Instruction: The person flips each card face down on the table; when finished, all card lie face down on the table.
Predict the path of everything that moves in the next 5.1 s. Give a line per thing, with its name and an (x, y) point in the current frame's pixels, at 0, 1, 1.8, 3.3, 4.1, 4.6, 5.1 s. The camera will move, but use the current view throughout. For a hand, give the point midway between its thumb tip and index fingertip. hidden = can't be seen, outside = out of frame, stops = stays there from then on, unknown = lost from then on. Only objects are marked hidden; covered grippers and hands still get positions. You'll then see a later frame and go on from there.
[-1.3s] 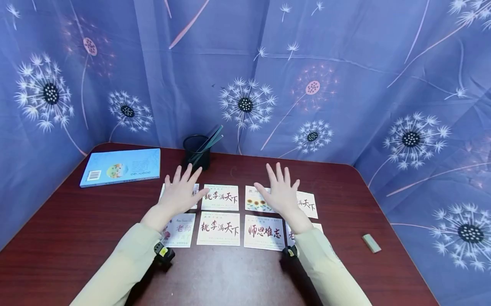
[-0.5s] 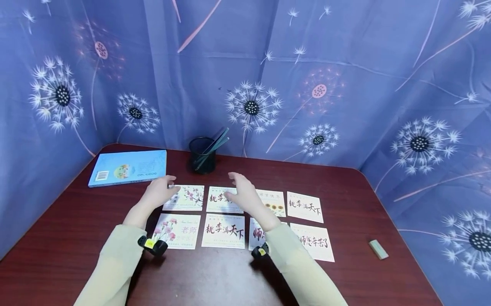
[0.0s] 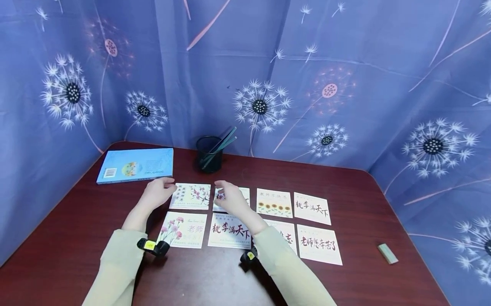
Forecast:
left hand: (177, 184) (177, 186) (173, 185) (173, 183) (195, 181) (195, 179) (190, 175)
right hand: (217, 191) (212, 196) (214, 194) (209, 192) (205, 179) (200, 176) (198, 175)

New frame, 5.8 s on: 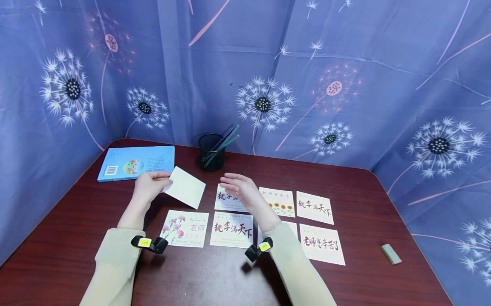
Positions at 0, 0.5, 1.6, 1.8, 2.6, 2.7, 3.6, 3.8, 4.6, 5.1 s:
left hand: (174, 177) (175, 182) (175, 190) (175, 190) (202, 187) (207, 188) (221, 190) stops
right hand: (229, 177) (241, 183) (245, 184) (246, 183) (262, 185) (263, 187) (262, 193) stops

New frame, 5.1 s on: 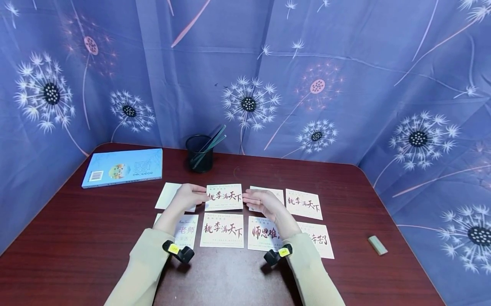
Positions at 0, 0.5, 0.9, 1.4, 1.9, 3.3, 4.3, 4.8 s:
greenish card with red calligraphy: (224, 197) (224, 197) (224, 196) (223, 195) (225, 194) (226, 186) (226, 191) (226, 197)
left hand: (210, 194) (210, 194) (210, 194) (211, 194) (225, 191) (235, 180) (215, 188) (214, 199)
right hand: (250, 193) (249, 193) (247, 192) (240, 194) (241, 193) (237, 175) (242, 182) (251, 185)

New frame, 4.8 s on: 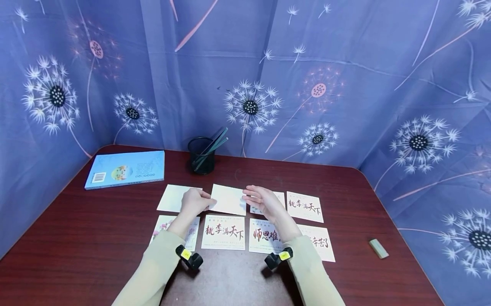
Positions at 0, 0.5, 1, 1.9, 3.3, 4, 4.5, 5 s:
left hand: (215, 201) (215, 202) (234, 191) (260, 197) (260, 200) (283, 196) (287, 188) (279, 186)
right hand: (252, 187) (253, 188) (266, 189) (291, 194) (286, 197) (289, 193) (287, 184) (283, 182)

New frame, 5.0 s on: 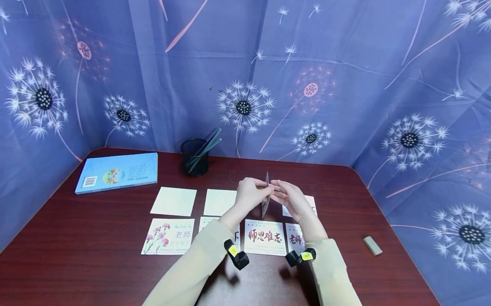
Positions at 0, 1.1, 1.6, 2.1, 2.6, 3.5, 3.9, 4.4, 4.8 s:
card with sunflowers: (265, 195) (265, 201) (263, 204) stops
left hand: (274, 186) (253, 200) (251, 202) (253, 195) (281, 198) (293, 206) stops
right hand: (277, 182) (293, 186) (295, 187) (300, 188) (320, 196) (324, 203) (324, 203) (325, 202) (319, 204)

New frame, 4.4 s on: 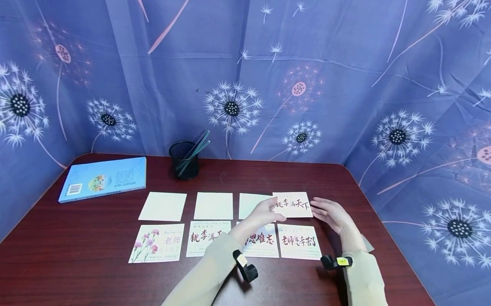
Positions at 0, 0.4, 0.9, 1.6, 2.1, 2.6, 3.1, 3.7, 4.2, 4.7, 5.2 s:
pinkish card with red calligraphy: (292, 205) (292, 204) (295, 204) (300, 201) (299, 196) (296, 198) (293, 201) (294, 207) stops
left hand: (284, 207) (284, 207) (286, 204) (303, 198) (305, 191) (299, 191) (286, 199) (285, 205) (282, 205) (279, 206) (256, 204)
right hand: (317, 201) (311, 203) (313, 203) (317, 197) (313, 189) (306, 190) (307, 193) (306, 199) (305, 200) (304, 200) (286, 198)

